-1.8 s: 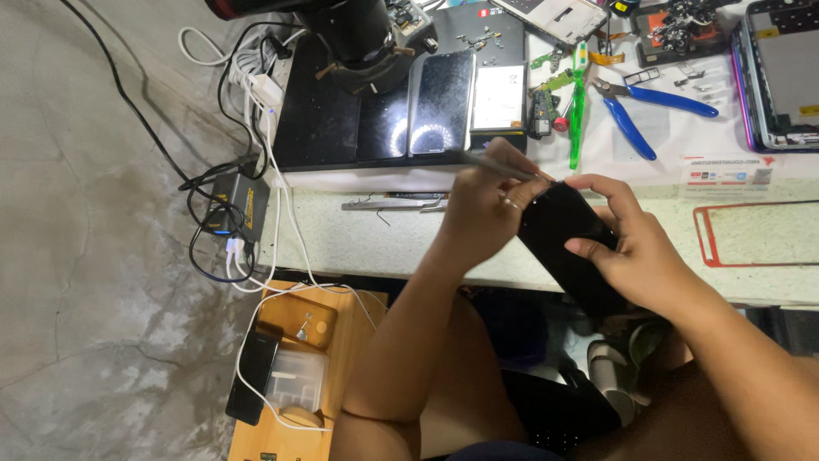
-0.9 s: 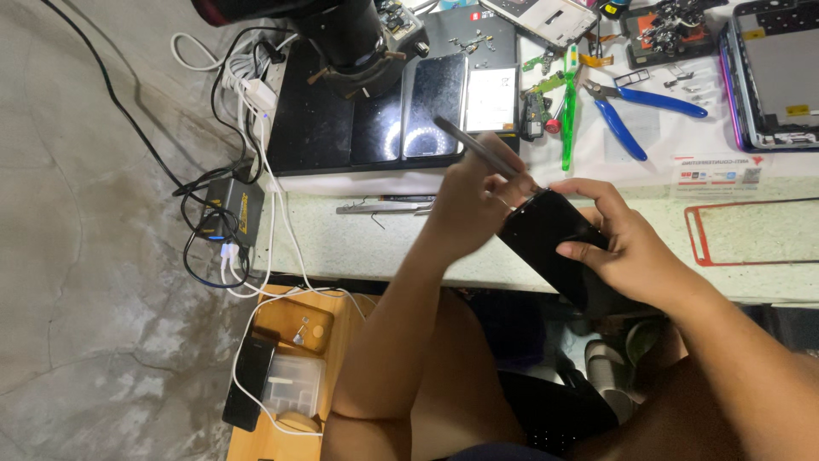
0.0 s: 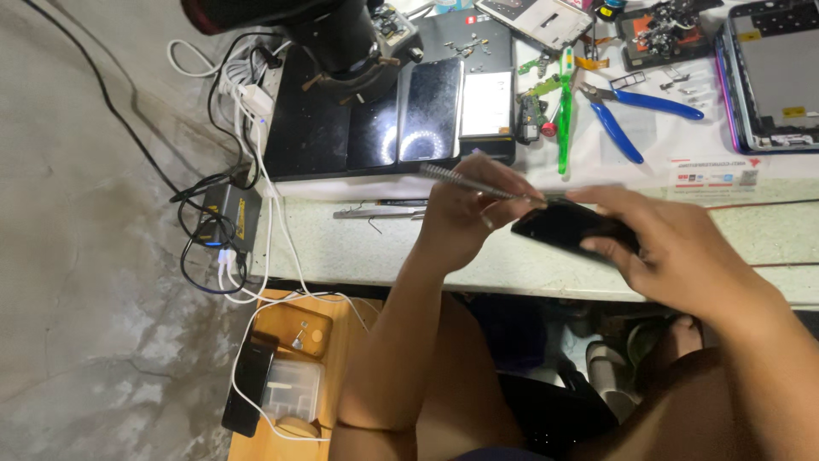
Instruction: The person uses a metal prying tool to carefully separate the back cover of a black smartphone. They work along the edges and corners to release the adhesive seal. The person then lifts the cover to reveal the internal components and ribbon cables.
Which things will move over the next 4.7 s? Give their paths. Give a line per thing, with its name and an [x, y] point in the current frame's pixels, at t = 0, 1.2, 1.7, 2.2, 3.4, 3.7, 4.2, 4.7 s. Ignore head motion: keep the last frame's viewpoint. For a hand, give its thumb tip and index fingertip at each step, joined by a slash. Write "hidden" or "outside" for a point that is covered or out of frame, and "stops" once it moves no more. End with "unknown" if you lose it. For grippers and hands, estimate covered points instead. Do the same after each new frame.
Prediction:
metal prying tool: [484, 187] [486, 247] [476, 234] [489, 267] [512, 275] [506, 261] [454, 197] [481, 234]
black smartphone with orange ribbon cable: [586, 236] [600, 209] [586, 201] [591, 202] [610, 226] [613, 228] [587, 225] [585, 215]
left hand: [528, 206]/[512, 192] [539, 246]/[530, 236] [528, 229]/[517, 218] [541, 242]/[527, 234] [548, 229]/[535, 226] [541, 222]/[530, 216] [500, 198]/[491, 193] [540, 230]/[529, 226]
right hand: [584, 248]/[575, 194] [581, 223]/[577, 214] [550, 249]/[564, 201] [547, 240]/[586, 193] [538, 231]/[585, 179] [538, 235]/[579, 180] [525, 251]/[556, 190] [539, 248]/[582, 204]

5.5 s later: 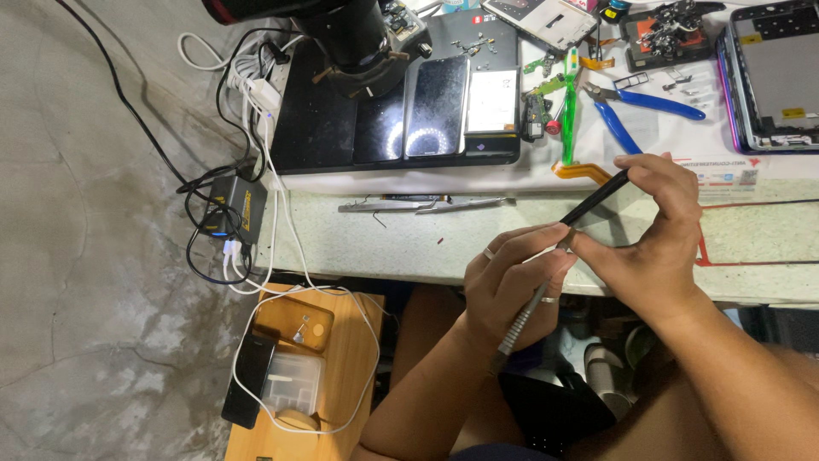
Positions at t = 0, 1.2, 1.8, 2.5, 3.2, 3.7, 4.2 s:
metal prying tool: [529, 310] [496, 230] [518, 262] [554, 298] [577, 291] [537, 258] [564, 292]
black smartphone with orange ribbon cable: [601, 205] [601, 207] [619, 205] [628, 198] [617, 196] stops
left hand: [574, 258]/[559, 251] [556, 229]/[539, 218] [580, 242]/[565, 242] [611, 249]/[590, 246] [597, 237]/[597, 235] [592, 230]/[573, 220] [604, 231]/[596, 231]
right hand: [576, 225]/[637, 175] [564, 227]/[642, 179] [574, 235]/[666, 188] [579, 232]/[673, 183] [580, 213]/[650, 185] [572, 215]/[648, 181] [575, 214]/[654, 186]

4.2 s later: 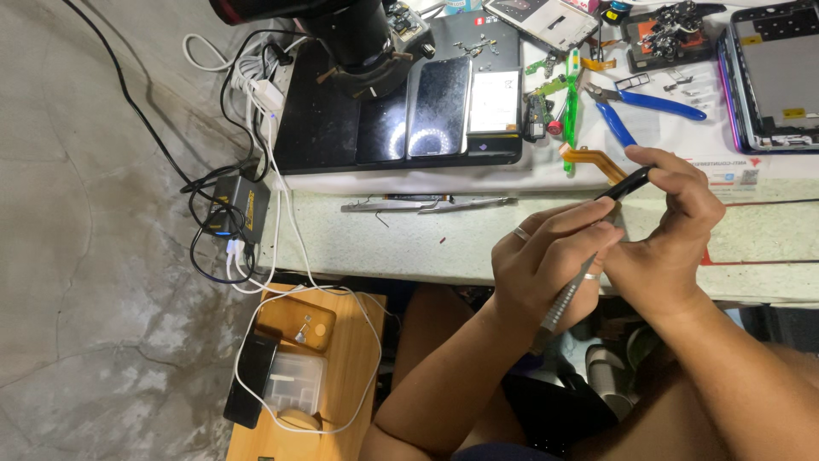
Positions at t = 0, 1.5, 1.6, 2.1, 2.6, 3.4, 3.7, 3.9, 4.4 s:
metal prying tool: [572, 288] [523, 205] [515, 182] [500, 163] [527, 225] [525, 259] [449, 235] [420, 230] [413, 209]
black smartphone with orange ribbon cable: [624, 193] [617, 182] [614, 183] [602, 179] [632, 168] [597, 196] [539, 193] [510, 198] [515, 180]
left hand: [612, 227]/[604, 227] [588, 195]/[577, 189] [578, 183]/[562, 175] [561, 165]/[548, 156] [576, 189]/[558, 180] [556, 225]/[544, 219] [489, 205]/[474, 202] [453, 205]/[443, 202] [441, 189]/[429, 185]
right hand: [581, 212]/[661, 182] [573, 206]/[649, 162] [570, 208]/[645, 159] [559, 207]/[626, 136] [581, 175]/[688, 106] [559, 225]/[616, 150] [505, 227]/[538, 153] [472, 228]/[493, 156] [471, 198]/[461, 147]

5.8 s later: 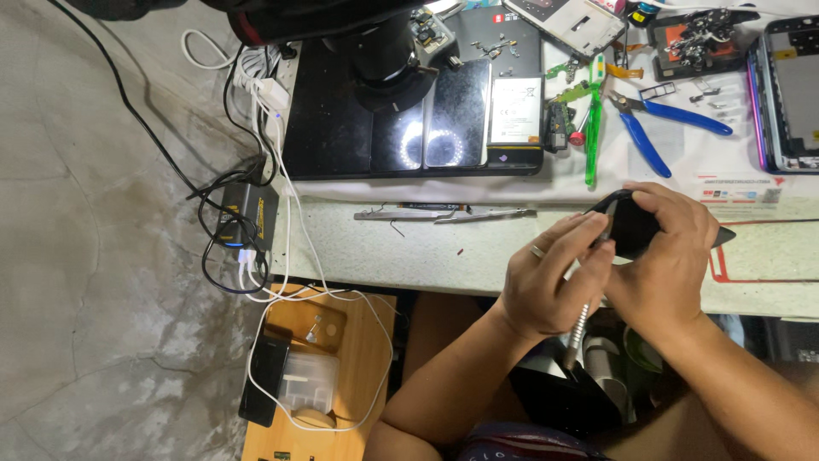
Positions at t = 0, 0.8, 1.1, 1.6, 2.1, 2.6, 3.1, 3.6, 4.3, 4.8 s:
metal prying tool: [590, 292] [556, 255] [565, 273] [573, 292] [595, 299] [549, 268] [521, 237] [554, 287] [559, 294] [529, 264]
black smartphone with orange ribbon cable: [648, 227] [625, 221] [626, 224] [630, 231] [636, 234] [623, 231] [607, 231] [612, 227] [610, 227] [604, 229]
left hand: [611, 245]/[608, 242] [595, 241]/[582, 228] [598, 250]/[587, 240] [608, 258]/[593, 259] [610, 253]/[604, 253] [574, 250]/[573, 239] [571, 225]/[555, 222] [579, 251]/[572, 250] [586, 248]/[575, 247] [571, 242]/[562, 233]
right hand: [596, 235]/[644, 201] [585, 234]/[639, 203] [585, 236]/[641, 207] [582, 243]/[652, 213] [592, 240]/[644, 204] [569, 240]/[618, 197] [553, 247]/[620, 202] [566, 238]/[629, 201] [578, 235]/[629, 208] [562, 239]/[625, 207]

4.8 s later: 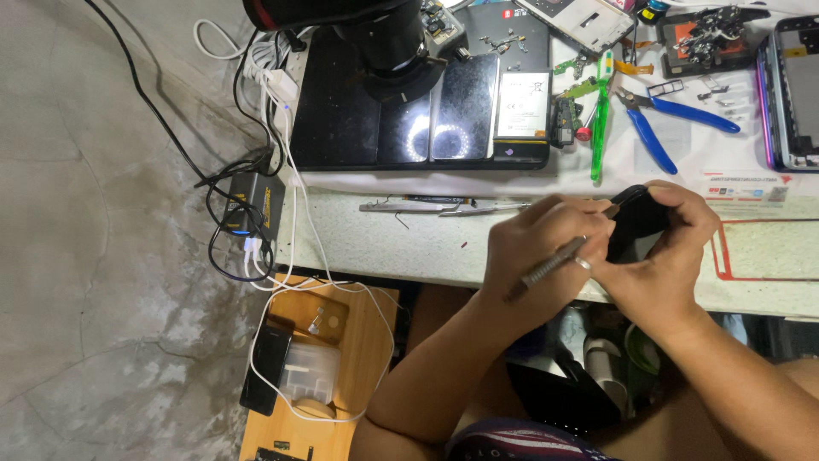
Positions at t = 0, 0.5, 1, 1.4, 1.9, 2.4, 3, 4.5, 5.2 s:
metal prying tool: [561, 256] [605, 276] [543, 238] [518, 209] [470, 226] [464, 223] [459, 216] [505, 251] [491, 241]
black smartphone with orange ribbon cable: [637, 223] [644, 217] [625, 220] [628, 209] [597, 206] [584, 186] [586, 194] [597, 194] [597, 193]
left hand: [607, 234]/[599, 224] [627, 240]/[625, 231] [589, 224]/[577, 220] [562, 198]/[549, 192] [501, 216]/[490, 210] [502, 214]/[489, 208] [495, 210]/[486, 205] [522, 220]/[522, 220] [511, 211]/[515, 209]
right hand: [590, 233]/[662, 199] [600, 233]/[667, 195] [572, 235]/[647, 192] [579, 226]/[648, 157] [539, 223]/[539, 193] [531, 211]/[536, 191] [533, 220]/[554, 183] [539, 215]/[556, 196] [535, 216]/[553, 192]

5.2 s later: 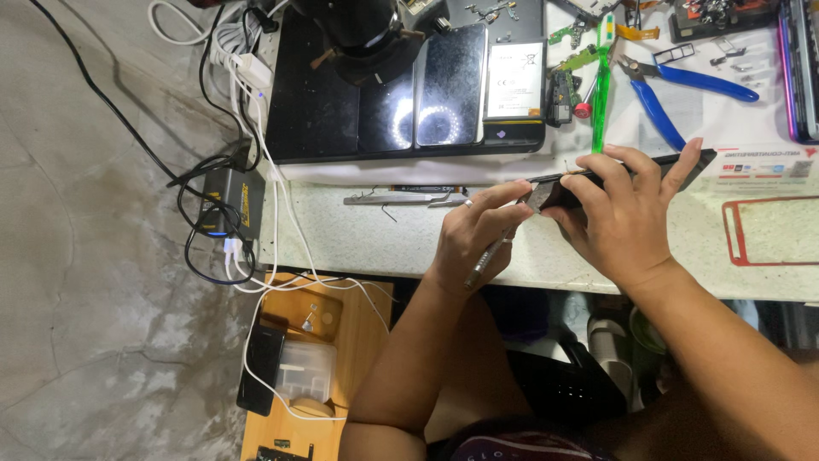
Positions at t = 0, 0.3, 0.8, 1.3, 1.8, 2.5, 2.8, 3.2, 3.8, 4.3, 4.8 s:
metal prying tool: [495, 245] [514, 250] [484, 195] [512, 227] [486, 165] [498, 204] [477, 158] [473, 144] [470, 150] [478, 167] [496, 157]
left hand: [518, 208]/[523, 207] [524, 215]/[530, 209] [521, 187]/[514, 183] [516, 204]/[529, 197] [520, 171]/[508, 169] [526, 191]/[518, 186] [522, 166]/[505, 163] [519, 162]/[505, 159] [520, 170]/[506, 164] [516, 177]/[503, 170] [526, 170]/[512, 165]

